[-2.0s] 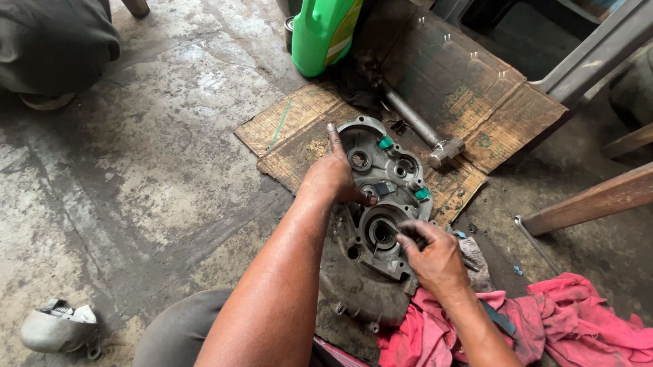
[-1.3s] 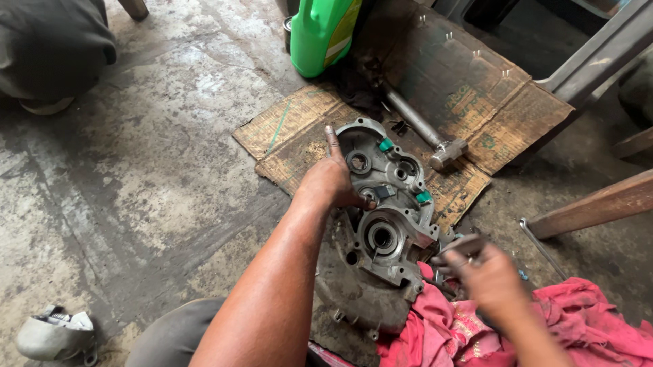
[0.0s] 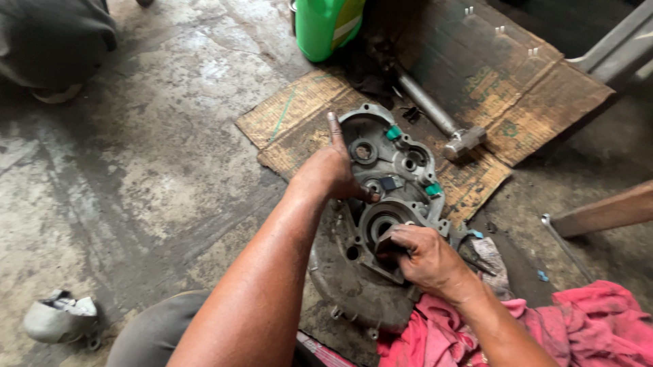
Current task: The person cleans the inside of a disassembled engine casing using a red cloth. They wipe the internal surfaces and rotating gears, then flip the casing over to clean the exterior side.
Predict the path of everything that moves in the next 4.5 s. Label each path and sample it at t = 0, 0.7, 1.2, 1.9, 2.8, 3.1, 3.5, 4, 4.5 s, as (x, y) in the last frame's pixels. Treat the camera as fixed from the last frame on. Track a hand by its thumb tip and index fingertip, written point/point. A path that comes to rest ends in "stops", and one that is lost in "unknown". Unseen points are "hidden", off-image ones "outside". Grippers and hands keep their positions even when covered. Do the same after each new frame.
red cloth: (531, 326) (536, 340) (469, 344) (421, 337) (415, 332) (416, 328) (421, 329) (419, 324) (412, 319)
left hand: (372, 201)/(319, 115) (371, 198)/(315, 112) (370, 202)/(312, 115) (373, 219)/(327, 130) (364, 216)/(342, 152) (374, 218)/(346, 146) (384, 219)/(347, 143) (376, 219)/(346, 145) (370, 212)/(342, 141)
right hand: (410, 255)/(391, 246) (428, 361)/(428, 337) (378, 234)/(387, 222) (382, 232)/(384, 220) (393, 224)/(383, 212) (409, 227)/(407, 214) (405, 220)/(398, 204) (410, 226)/(410, 222) (395, 200)/(398, 191)

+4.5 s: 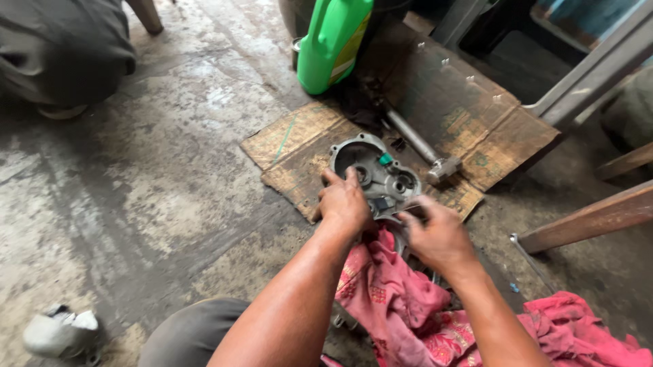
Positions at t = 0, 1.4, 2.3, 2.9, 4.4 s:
grey metal engine casing: (380, 217) (381, 220) (376, 225) (384, 230) (381, 229)
red cloth: (418, 314) (422, 325) (450, 357) (506, 333) (506, 333)
left hand: (373, 227)/(348, 165) (369, 236)/(349, 169) (357, 195)/(338, 162) (364, 194)/(352, 173) (355, 202)/(347, 166)
right hand: (397, 216)/(399, 208) (402, 228)/(396, 215) (389, 276)/(373, 272) (472, 335)/(459, 321) (404, 232)/(408, 226)

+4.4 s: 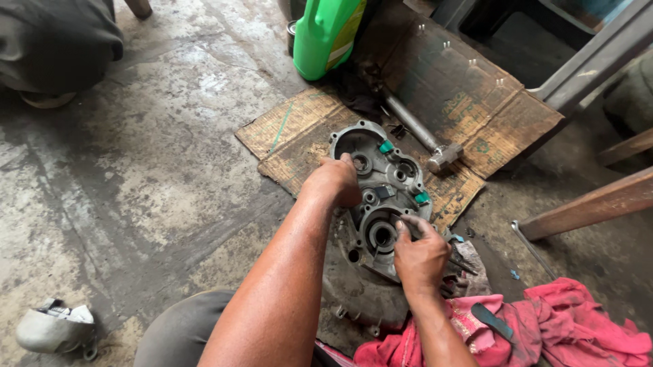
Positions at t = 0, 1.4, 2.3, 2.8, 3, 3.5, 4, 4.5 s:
right hand: (397, 219)/(401, 213) (398, 227)/(408, 228) (398, 226)/(405, 231) (398, 225)/(404, 232) (396, 226)/(404, 231) (398, 222)/(407, 225) (434, 215)/(430, 215) (423, 240)/(398, 224)

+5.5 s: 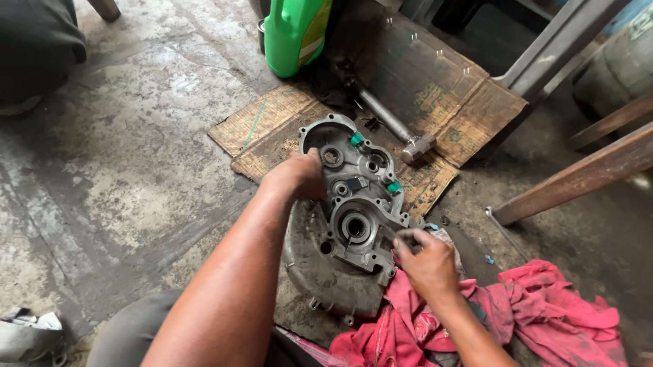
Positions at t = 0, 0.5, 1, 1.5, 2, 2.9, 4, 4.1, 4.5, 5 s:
small flat grey scraper: (406, 241) (396, 236) (400, 233) (399, 237) (398, 236) (397, 233) (394, 231) (393, 231) (383, 240) (380, 244)
left hand: (318, 182)/(309, 150) (320, 198)/(306, 158) (324, 200)/(310, 162) (327, 199)/(312, 162) (326, 198)/(313, 161) (329, 197)/(313, 162) (328, 199)/(313, 160) (326, 198)/(312, 161) (320, 195)/(312, 162) (319, 198)/(311, 160)
right hand: (398, 243)/(401, 238) (389, 239)/(390, 232) (393, 232)/(394, 231) (392, 233)/(396, 230) (389, 234)/(392, 233) (393, 231)/(395, 224) (390, 230)/(392, 229) (388, 230)/(390, 228) (378, 243)/(378, 237) (386, 248)/(376, 241)

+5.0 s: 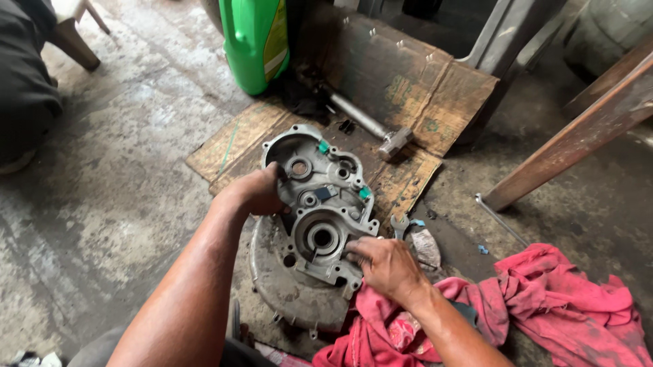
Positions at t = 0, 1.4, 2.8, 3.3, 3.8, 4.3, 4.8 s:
small flat grey scraper: (353, 252) (366, 248) (374, 241) (376, 245) (373, 249) (376, 246) (375, 254)
left hand: (288, 211)/(278, 174) (286, 211)/(284, 181) (289, 191)/(277, 203) (292, 187)/(276, 210) (295, 187)/(276, 209) (294, 187)/(277, 209) (295, 187)/(274, 203)
right hand: (359, 256)/(348, 249) (360, 245)/(364, 240) (369, 240)/(373, 232) (366, 246)/(369, 241) (369, 248)/(371, 239) (369, 243)/(373, 235) (362, 255)/(368, 247)

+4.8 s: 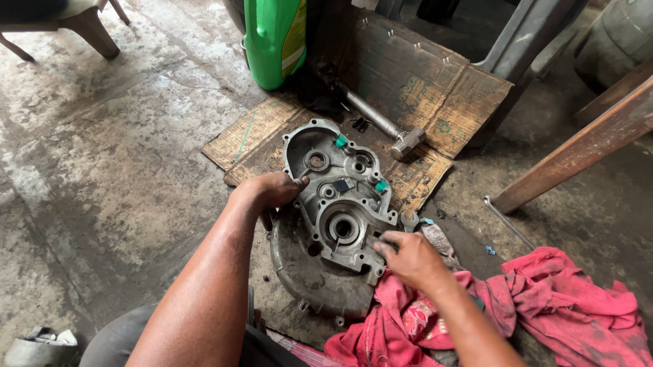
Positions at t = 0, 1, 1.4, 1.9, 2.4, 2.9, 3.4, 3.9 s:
right hand: (372, 244)/(379, 237) (390, 249)/(392, 248) (396, 245)/(398, 236) (398, 244)/(398, 237) (396, 248)/(397, 246) (398, 252)/(395, 243) (404, 255)/(393, 242) (403, 254)/(401, 240)

